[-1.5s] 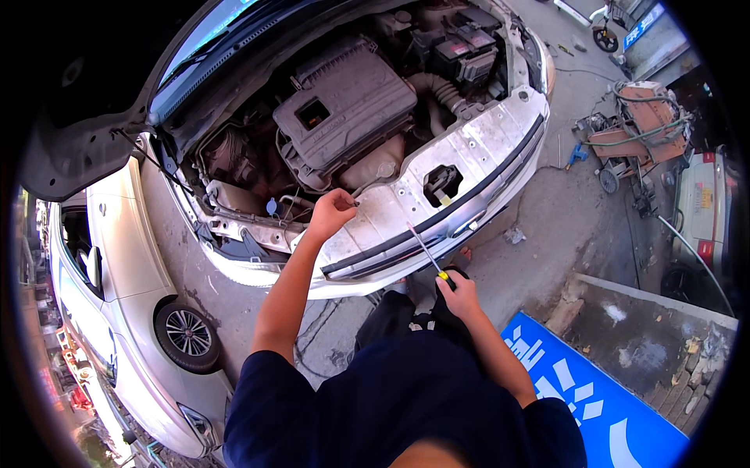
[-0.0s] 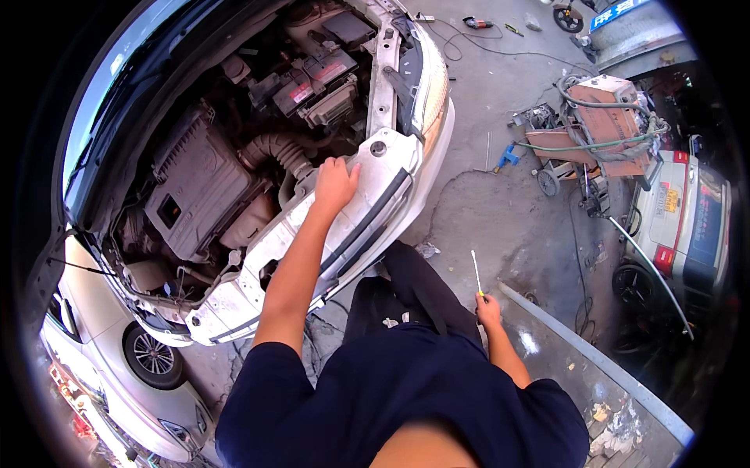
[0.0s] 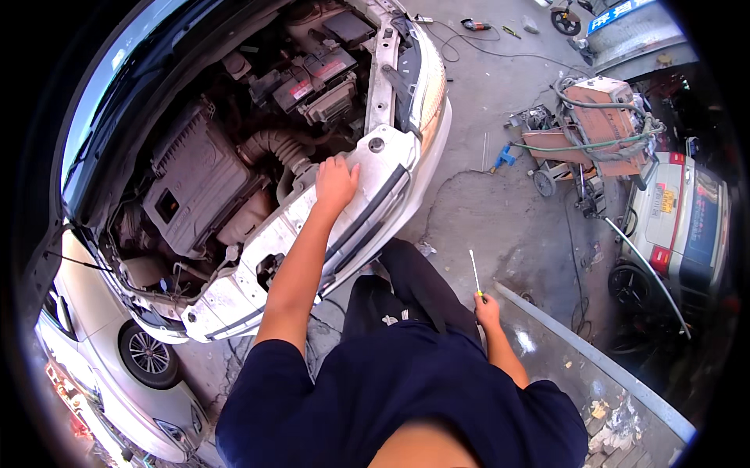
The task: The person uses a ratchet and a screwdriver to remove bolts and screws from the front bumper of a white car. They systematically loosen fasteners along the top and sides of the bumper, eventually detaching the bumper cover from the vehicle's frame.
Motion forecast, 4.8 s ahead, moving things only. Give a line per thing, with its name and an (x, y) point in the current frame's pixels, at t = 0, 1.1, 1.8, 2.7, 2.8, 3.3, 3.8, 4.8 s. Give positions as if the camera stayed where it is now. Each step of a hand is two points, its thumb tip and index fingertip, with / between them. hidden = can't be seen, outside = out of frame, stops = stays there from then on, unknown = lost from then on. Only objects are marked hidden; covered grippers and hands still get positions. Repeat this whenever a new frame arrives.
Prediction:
screwdriver with green and yellow handle: (478, 287) (535, 188) (515, 183) (427, 56) (421, 54) (417, 57) (429, 54) hidden
white front bumper cover with grille: (322, 263) (344, 250) (360, 248) (389, 201) (407, 180) (411, 187) (410, 202) (400, 229)
left hand: (355, 160)/(337, 152) (358, 149)/(345, 163) (359, 163)/(351, 178) (336, 186)/(331, 200) (335, 189)/(324, 203) (341, 192)/(332, 206) (356, 184)/(353, 196) (365, 174)/(369, 187)
right hand: (474, 293)/(476, 298) (534, 194)/(537, 203) (518, 192)/(524, 199) (421, 60)/(426, 66) (413, 57)/(424, 58) (414, 67)/(415, 67) (422, 64)/(426, 66) (423, 58)/(423, 62)

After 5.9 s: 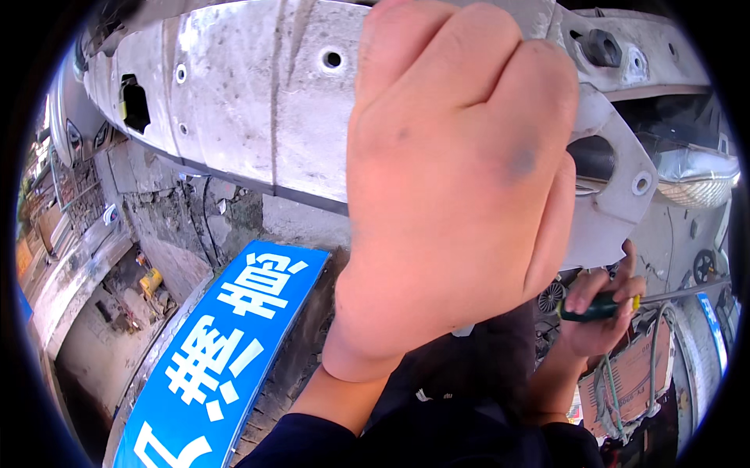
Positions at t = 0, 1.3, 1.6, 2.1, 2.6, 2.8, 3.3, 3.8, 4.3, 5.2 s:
screwdriver with green and yellow handle: (639, 302) (604, 280) (599, 270) (515, 259) (475, 235) (483, 215) (493, 197) (515, 297) (587, 330) (559, 357)
white front bumper cover with grille: (316, 140) (351, 190) (364, 206) (394, 199) (356, 209) (333, 185) (329, 150) (367, 144) (412, 152) (347, 127)
left hand: (511, 136)/(511, 85) (265, 63)/(289, 10) (308, 87)/(319, 32) (387, 93)/(383, 33) (320, 53)/outside (238, 16)/outside outside (365, 24)/(351, 6) (507, 19)/outside (323, 276)/(327, 271)
right hand: (634, 301)/(617, 295) (600, 276)/(595, 274) (594, 267)/(588, 265) (501, 283)/(502, 267) (475, 272)/(481, 240) (483, 256)/(489, 221) (485, 243)/(488, 205) (512, 333)/(516, 313) (579, 358)/(589, 339) (555, 359)/(549, 363)

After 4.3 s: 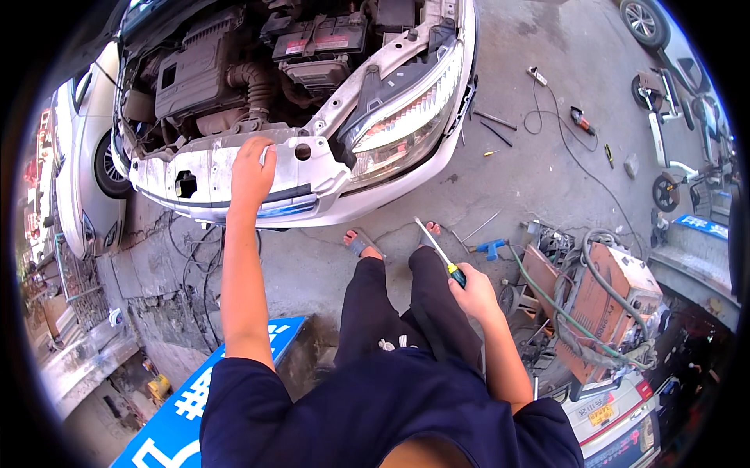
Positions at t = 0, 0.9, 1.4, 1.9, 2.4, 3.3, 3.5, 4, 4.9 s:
screwdriver with green and yellow handle: (444, 259) (499, 325) (502, 336) (515, 314) (498, 324) (504, 266) (495, 239) (488, 201) (489, 129)
white front bumper cover with grille: (299, 199) (275, 198) (275, 198) (275, 198) (275, 198) (275, 198) (275, 198) (293, 199) (295, 195)
left hand: (271, 148)/(270, 143) (285, 299)/(288, 298) (312, 342)/(311, 334) (322, 326)/(321, 316) (286, 381)/(287, 378) (329, 331)/(319, 322) (383, 272)/(375, 254) (437, 172)/(420, 159) (441, 176)/(426, 168)
right hand: (453, 281)/(458, 268) (495, 328)/(493, 335) (496, 342)/(494, 346) (510, 327)/(512, 327) (495, 333)/(493, 337) (501, 289)/(500, 288) (484, 267)/(484, 254) (460, 203)/(461, 205) (464, 134)/(463, 135)

